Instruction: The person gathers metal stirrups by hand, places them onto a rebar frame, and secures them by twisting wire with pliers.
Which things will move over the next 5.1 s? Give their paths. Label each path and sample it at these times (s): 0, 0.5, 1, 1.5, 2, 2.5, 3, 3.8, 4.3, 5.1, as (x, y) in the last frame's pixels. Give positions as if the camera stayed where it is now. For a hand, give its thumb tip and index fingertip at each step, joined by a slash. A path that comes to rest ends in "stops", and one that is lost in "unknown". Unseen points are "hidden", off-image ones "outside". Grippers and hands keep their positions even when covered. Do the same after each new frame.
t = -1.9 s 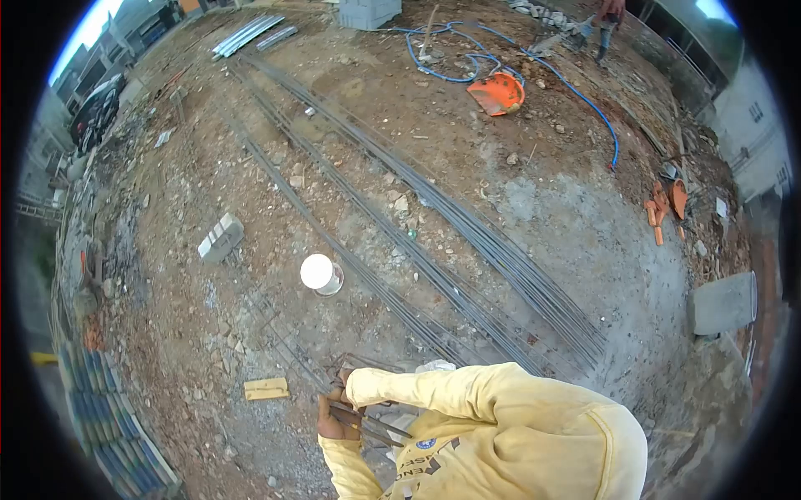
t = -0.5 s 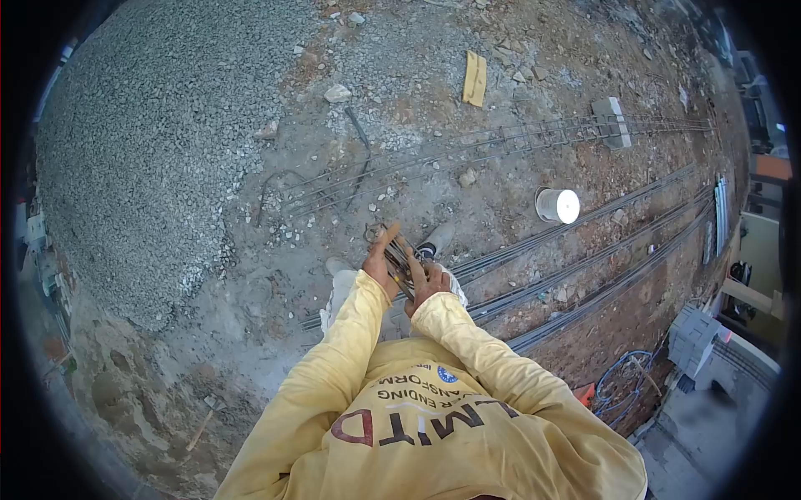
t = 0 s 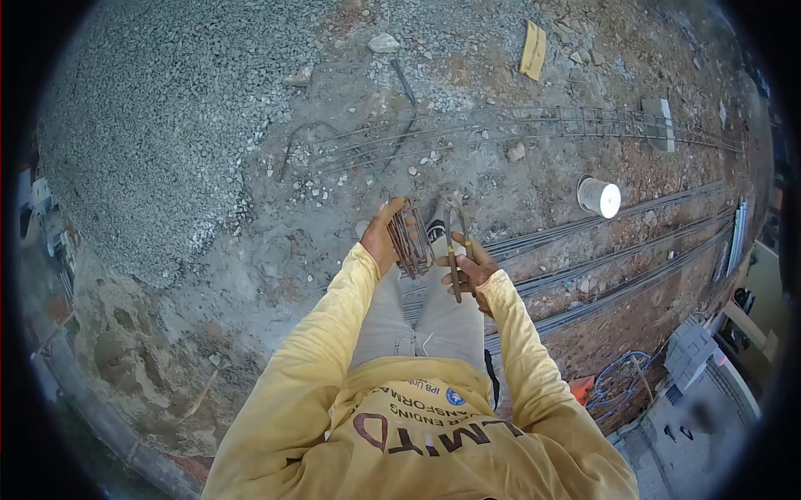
bundle of rusty rectangular stirrups: (409, 241) (392, 181) (372, 178) (370, 184) (374, 180) (373, 182) (376, 173) (372, 170) (365, 175) (355, 185)
long-handled pliers: (454, 246) (495, 187) hidden hidden hidden hidden hidden hidden hidden hidden
long rebar frame: (501, 130) (501, 130) (501, 130) (501, 130) (501, 130) (501, 130) (501, 130) (501, 130) (501, 130) (402, 138)
left hand: (380, 201)/(403, 203) (381, 169)/(378, 163) (376, 174)/(371, 162) (371, 175)/(360, 169) (366, 171)/(368, 166) (362, 173)/(361, 170) (339, 173)/(344, 171) (348, 180)/(355, 179) (351, 177)/(355, 170) (356, 185)/(352, 181)
right hand: (462, 255)/(455, 238) (504, 213)/(507, 200) (385, 167)/(376, 152) (379, 174)/(372, 162) (374, 182)/(373, 180) (373, 186)/(373, 178) (374, 178)/(374, 177) (366, 173)/(367, 171) (362, 183)/(363, 179) (367, 166)/(365, 155)

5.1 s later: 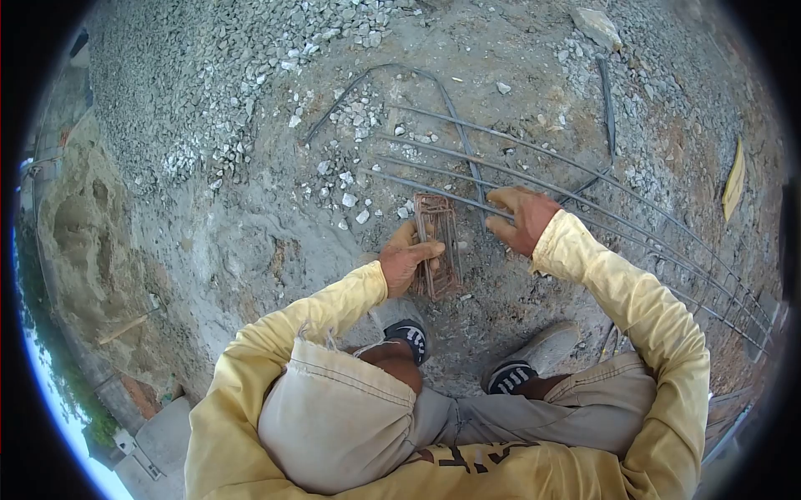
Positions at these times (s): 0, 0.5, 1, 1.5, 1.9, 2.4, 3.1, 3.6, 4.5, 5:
bundle of rusty rectangular stirrups: (437, 245) (334, 190) (339, 178) (334, 169) (335, 159) (413, 166) (490, 192) stops
long rebar frame: (607, 215) (611, 220) (632, 203) (623, 210) (628, 216) (640, 240) (698, 283) stops
single rusty rectangular stirrup: hidden hidden hidden hidden hidden hidden hidden (636, 243) (716, 294) (717, 289)
left hand: (439, 249)/(433, 231) (335, 182)/(332, 172) (333, 164)/(334, 156) (325, 155)/(326, 152) (335, 150)/(334, 142) (420, 164)/(423, 147) (503, 192)/(507, 185) (501, 202)/(499, 188) (434, 217)/(429, 207) (455, 208)/(452, 201)
right hand: (494, 224)/(498, 195) (552, 219)/(553, 198) (556, 206)/(563, 132) (552, 215)/(559, 164) (552, 225)/(556, 182) (553, 238)/(560, 189) (519, 201)/(518, 204) (615, 228)/(608, 228) (718, 288)/(719, 287) (716, 289)/(720, 282)

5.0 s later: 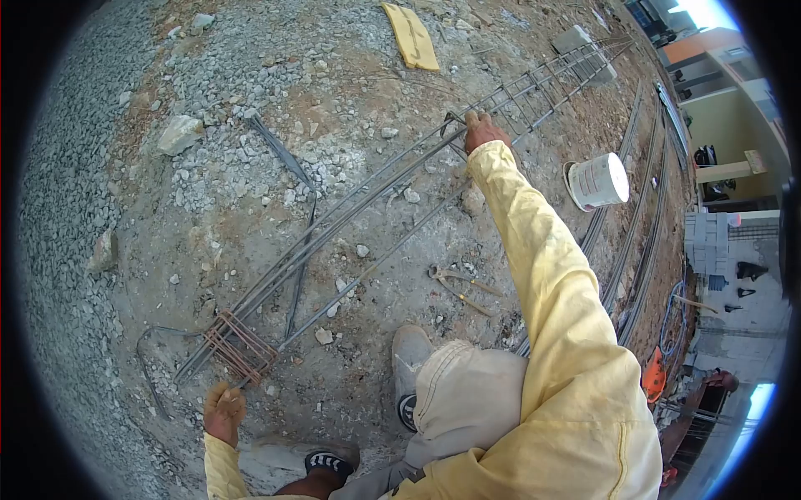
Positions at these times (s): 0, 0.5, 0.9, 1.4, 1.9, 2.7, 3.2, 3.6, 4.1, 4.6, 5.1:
long rebar frame: (419, 179) (416, 181) (423, 180) (419, 182) (422, 181) (418, 180) (407, 195) (411, 184) stops
single rusty rectangular stirrup: (464, 137) (447, 153) (485, 132) (486, 128) (496, 129) (450, 156) (434, 165) (456, 152) stops
single rusty rectangular stirrup: hidden hidden hidden hidden hidden hidden hidden (252, 332) (254, 328) (357, 232) (403, 193)
left hand: (225, 392)/(226, 384) (234, 395)/(235, 387) (238, 397)/(239, 390) (240, 402)/(241, 395) (242, 395)/(241, 388) (241, 396)/(242, 388) (246, 394)/(247, 384) (244, 351)/(243, 350) (235, 349)/(235, 345) (233, 355)/(236, 353) (239, 352)/(241, 349)
right hand: (474, 132)/(472, 121) (442, 148)/(444, 142) (483, 134)/(482, 124) (490, 125)/(493, 124) (495, 126)/(498, 125) (457, 156)/(462, 155) (390, 170)/(395, 158) (260, 338)/(266, 331) (260, 336)/(267, 338) (358, 237)/(362, 235) (408, 198)/(409, 192)

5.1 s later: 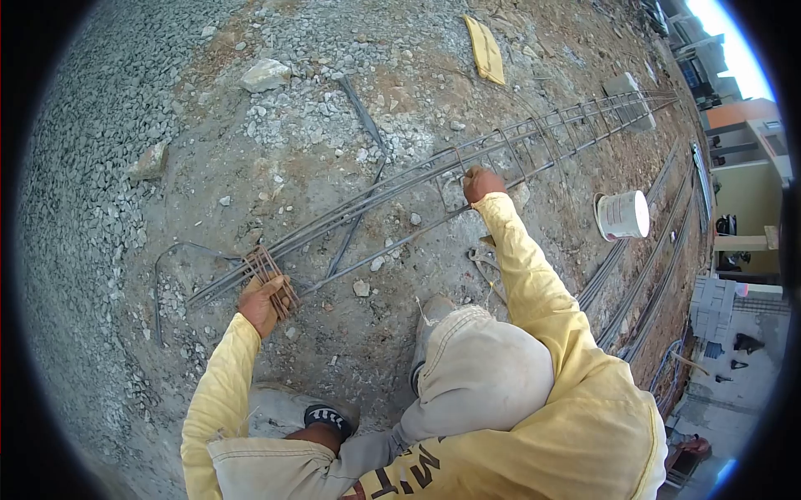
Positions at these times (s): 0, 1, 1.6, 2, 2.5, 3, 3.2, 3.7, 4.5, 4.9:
bundle of rusty rectangular stirrups: (272, 281) (260, 288) (261, 287) (266, 286) (252, 294) (270, 281) (270, 283) (255, 293) (251, 288) (239, 289)
single rusty rectangular stirrup: hidden (362, 224) (411, 198) (400, 200) stops
single rusty rectangular stirrup: hidden hidden hidden (265, 274) (323, 246) (338, 235) (314, 235) stops
single rusty rectangular stirrup: hidden hidden hidden hidden hidden hidden hidden (282, 269) (281, 248) (281, 248)
left hand: (280, 278)/(282, 277) (264, 284)/(265, 282) (266, 282)/(267, 280) (270, 276)/(274, 276) (251, 287)/(255, 284) (275, 280)/(277, 274) (271, 280)/(272, 277) (254, 289)/(257, 288) (254, 288)/(257, 282) (240, 287)/(247, 293)
right hand: (468, 180)/(469, 177) (363, 241)/(370, 235) (414, 210)/(419, 206) (293, 281)/(300, 272) (334, 259)/(339, 262) (348, 244)/(355, 235) (299, 278)/(306, 271) (295, 280)/(301, 282) (274, 292)/(278, 284) (257, 282)/(253, 265)

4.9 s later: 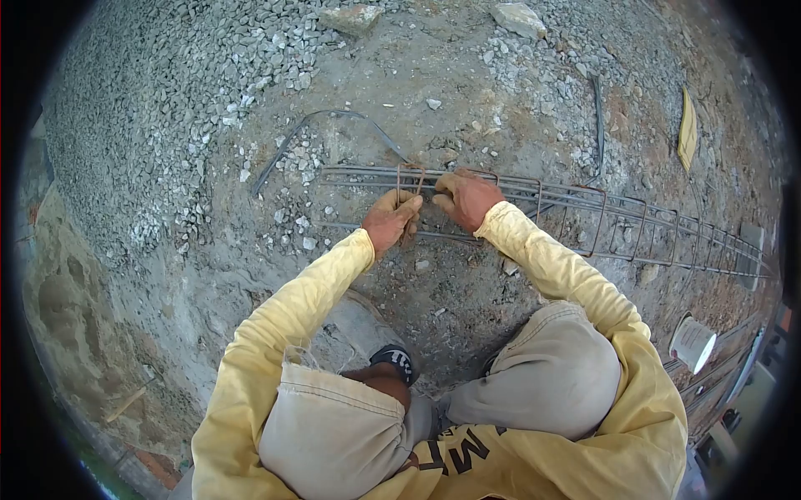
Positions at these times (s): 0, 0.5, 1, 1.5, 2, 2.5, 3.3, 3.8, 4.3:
bundle of rusty rectangular stirrups: (409, 197) (386, 190) (252, 185) (338, 214) (356, 222) (295, 190) (298, 199) (299, 190) (302, 191)
long rebar frame: (611, 222) (605, 219) (602, 212) (605, 216) (605, 216) (605, 216) (593, 212) stops
single rusty rectangular stirrup: (453, 200) (462, 197) (462, 197) (462, 197) (431, 197) (402, 202) hidden hidden hidden
left hand: (419, 197)/(417, 207) (397, 186)/(391, 195) (262, 178)/(261, 185) (335, 208)/(344, 212) (362, 217)/(373, 214) (302, 191)/(300, 187) (303, 218)/(312, 214) (298, 214)/(304, 211) (293, 210)/(301, 212)
right hand: (440, 205)/(442, 184) (464, 184)/(459, 158) (465, 178)/(459, 154) (426, 227)/(426, 204) (426, 218)/(430, 222) (397, 215)/(399, 220) (429, 215)/(424, 164) (447, 224)/(438, 179) (445, 218)/(436, 175)

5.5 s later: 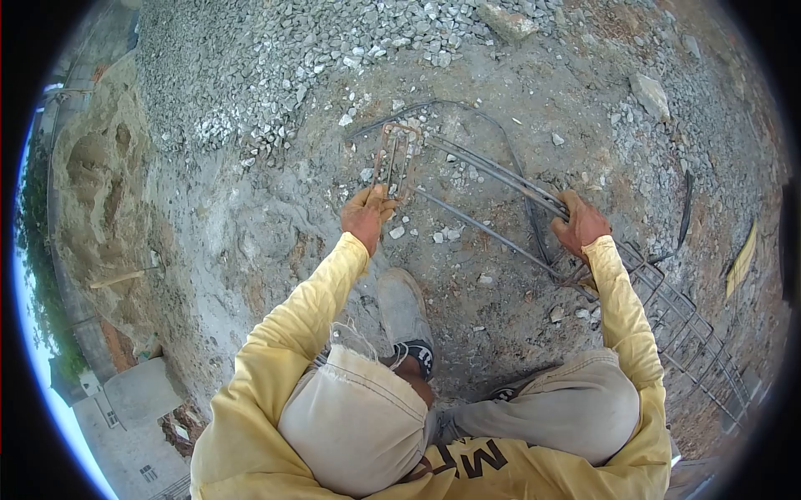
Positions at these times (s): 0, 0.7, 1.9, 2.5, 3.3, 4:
bundle of rusty rectangular stirrups: (396, 162) (400, 158) (531, 231) (533, 230) (557, 243) (557, 243)
long-handled pliers: hidden hidden hidden (618, 415) (609, 400) (604, 394)
left hand: (379, 187)/(385, 188) (399, 185)/(398, 185) (532, 257)/(521, 254) (507, 248)/(504, 243) (542, 271)/(540, 265) (536, 274)/(532, 268)
right hand: (559, 221)/(563, 195) (561, 224)/(564, 199) (658, 244)/(659, 231) (619, 371)/(620, 365) (591, 406)/(603, 406) (585, 404)/(593, 403)

